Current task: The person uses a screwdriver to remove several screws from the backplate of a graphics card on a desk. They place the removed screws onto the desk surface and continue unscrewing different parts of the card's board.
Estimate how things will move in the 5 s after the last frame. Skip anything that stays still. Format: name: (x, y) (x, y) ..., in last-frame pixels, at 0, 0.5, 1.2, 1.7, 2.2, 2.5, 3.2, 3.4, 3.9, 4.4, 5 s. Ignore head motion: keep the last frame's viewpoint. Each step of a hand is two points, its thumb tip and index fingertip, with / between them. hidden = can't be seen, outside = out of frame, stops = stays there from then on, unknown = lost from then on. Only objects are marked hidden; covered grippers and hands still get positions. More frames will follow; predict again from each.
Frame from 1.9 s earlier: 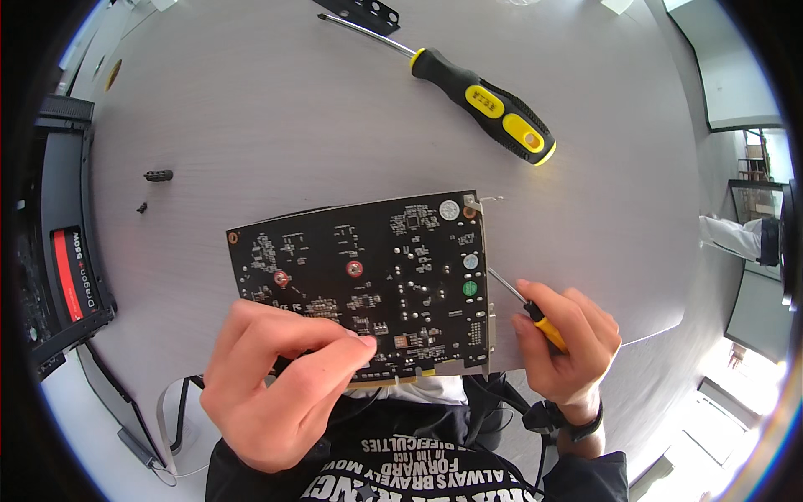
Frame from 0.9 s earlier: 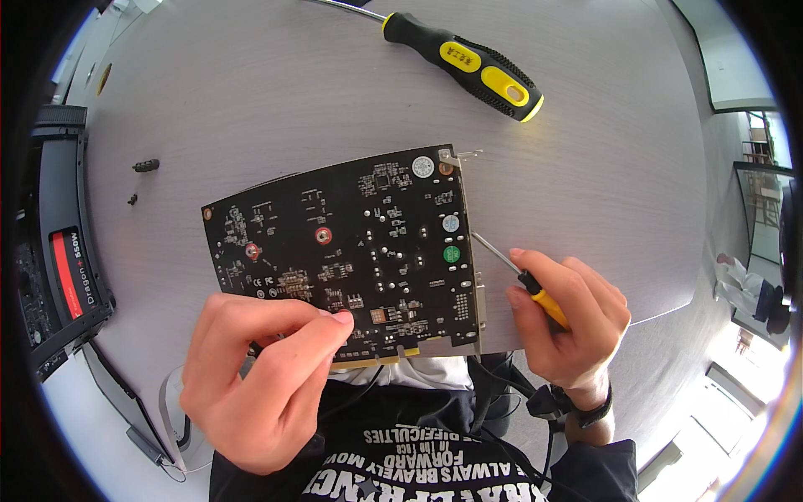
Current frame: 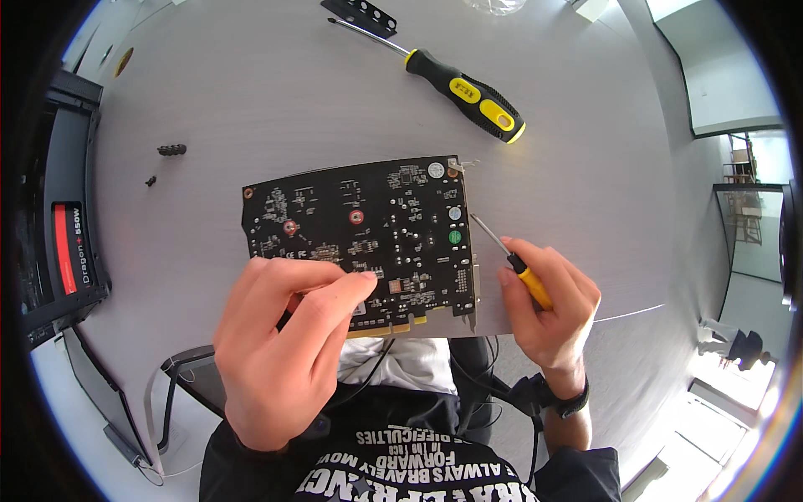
small yellow-handled screwdriver: (522, 270) (580, 231) (604, 362) (511, 353) (486, 341) (482, 339) (430, 357) (456, 330) (451, 318) (421, 357) (406, 314)
left hand: (338, 298)/(361, 278) (390, 355)/(336, 249) (359, 304)/(353, 246) (358, 303)/(351, 249) unknown
right hand: (500, 271)/(507, 243) (555, 265)/(558, 224) (499, 396)/(574, 362) (495, 442)/(525, 322) (435, 355)/(469, 321) (431, 360)/(468, 320) (358, 333)/(408, 324) (372, 317)/(428, 317) (395, 357)/(445, 312) (401, 359)/(498, 392) (428, 353)/(421, 360)

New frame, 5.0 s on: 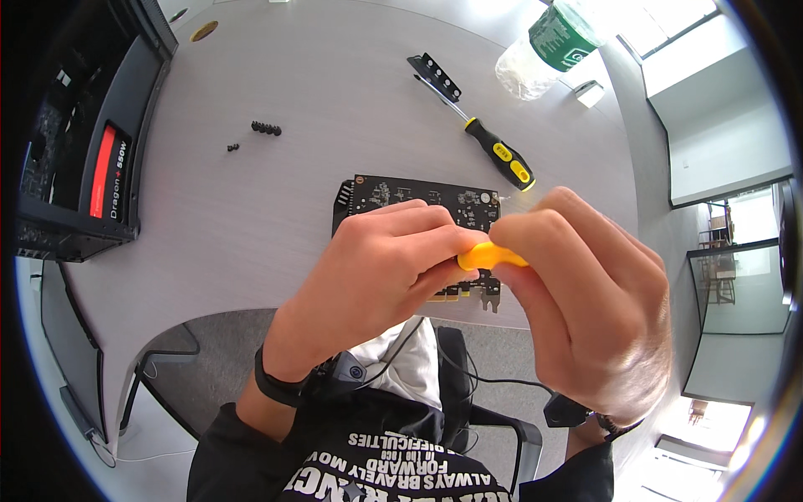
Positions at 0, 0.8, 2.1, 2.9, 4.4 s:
small yellow-handled screwdriver: (481, 256) (466, 256) (460, 266) (475, 271) (477, 284)
left hand: (465, 270)/(470, 244) (454, 271)/(461, 245) (456, 278)/(450, 248) (470, 276)/(475, 248) (477, 288)/(491, 252)
right hand: (502, 266)/(517, 243) (486, 280)/(499, 246) (444, 305)/(505, 253) (460, 304)/(530, 277) (450, 314)/(521, 267)

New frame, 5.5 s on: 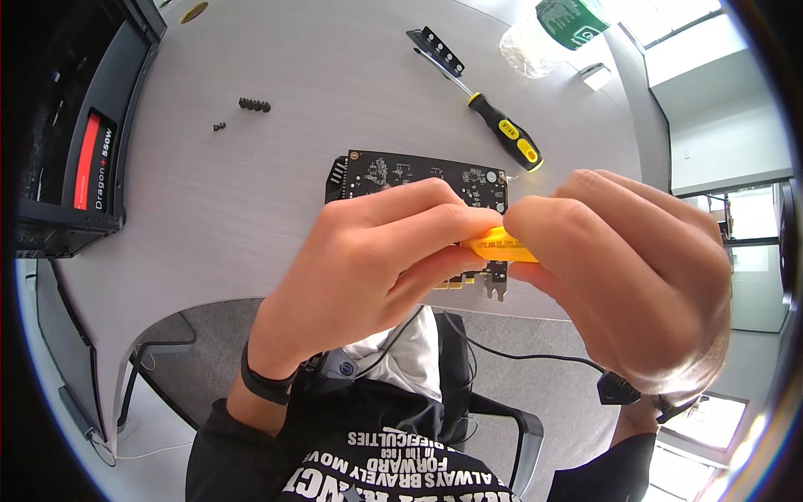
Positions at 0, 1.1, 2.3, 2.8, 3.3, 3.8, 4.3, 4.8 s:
small yellow-handled screwdriver: (493, 245) (482, 252) (495, 272) (491, 277) (481, 261) (476, 260) (472, 269) (477, 276)
left hand: (473, 266)/(490, 227) (384, 226)/(427, 203) (420, 302)/(413, 175) (412, 301)/(416, 181) (411, 297)/(415, 179) (416, 306)/(415, 181) (414, 315)/(416, 184) (414, 316)/(416, 194)
right hand: (514, 263)/(531, 201) (500, 271)/(542, 263) (547, 278)/(522, 248) (511, 290)/(508, 263) (499, 285)/(489, 259) (530, 268)/(491, 222) (529, 287)/(503, 251) (531, 302)/(501, 259)

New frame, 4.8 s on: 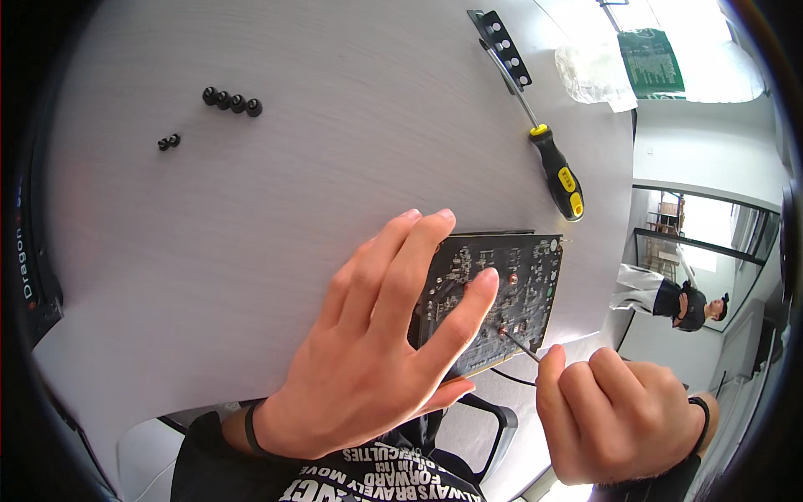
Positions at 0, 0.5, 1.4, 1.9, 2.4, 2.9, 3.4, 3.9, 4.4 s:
small yellow-handled screwdriver: (533, 358) (531, 348) (537, 348) (589, 404) (549, 361) (539, 348) stops
left hand: (455, 374)/(490, 275) (445, 366)/(490, 268) (445, 368)/(492, 268) (438, 357)/(471, 258) (454, 361)/(479, 258) (453, 359)/(480, 257) (453, 360)/(478, 258) stops
right hand: (576, 384)/(564, 354) (560, 374)/(562, 347) (541, 368)/(556, 355) (569, 419)/(571, 404) (650, 442)/(594, 420) (632, 413)/(590, 396) (642, 424)/(587, 406) (667, 407)/(593, 411) (683, 383)/(599, 405)

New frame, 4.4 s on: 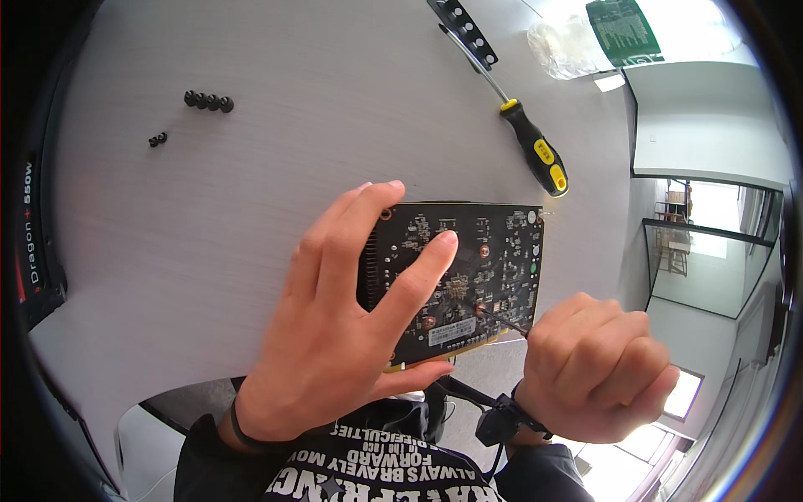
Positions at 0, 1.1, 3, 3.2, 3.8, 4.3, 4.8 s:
left hand: (432, 359)/(450, 242) (440, 360)/(453, 243) (442, 366)/(445, 261) (441, 366)/(446, 261) (442, 363)/(451, 253) (441, 357)/(457, 248) (442, 360)/(459, 248)
right hand: (697, 370)/(598, 403) (726, 351)/(604, 400) (587, 436)/(610, 419) (586, 431)/(606, 417) (618, 372)/(614, 396) (658, 358)/(618, 379) (661, 360)/(625, 375)

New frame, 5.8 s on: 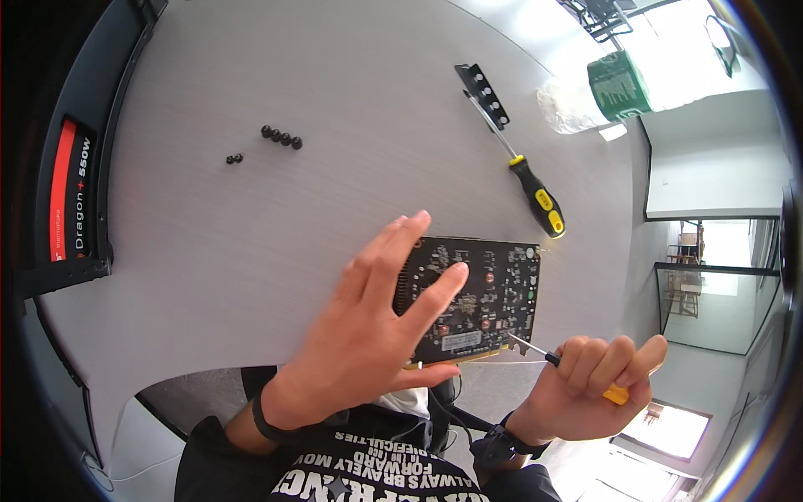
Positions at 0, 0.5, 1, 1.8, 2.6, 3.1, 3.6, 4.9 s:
small yellow-handled screwdriver: (562, 364) (536, 403) (518, 422) (443, 416) (265, 425) (307, 383) (343, 441) (320, 396)
left hand: (458, 367)/(461, 268) (472, 415)/(485, 397) (464, 426)/(474, 420) (374, 432)/(385, 438) (358, 444)/(352, 437) (282, 401)/(282, 385) (340, 454)/(335, 415) (349, 409)/(342, 394)
right hand: (644, 363)/(620, 381) (610, 363)/(601, 382) (585, 378)/(576, 395) (611, 361)/(610, 314) (410, 476)/(342, 423) (343, 384)/(333, 363) (376, 430)/(380, 425) outside/(377, 405)

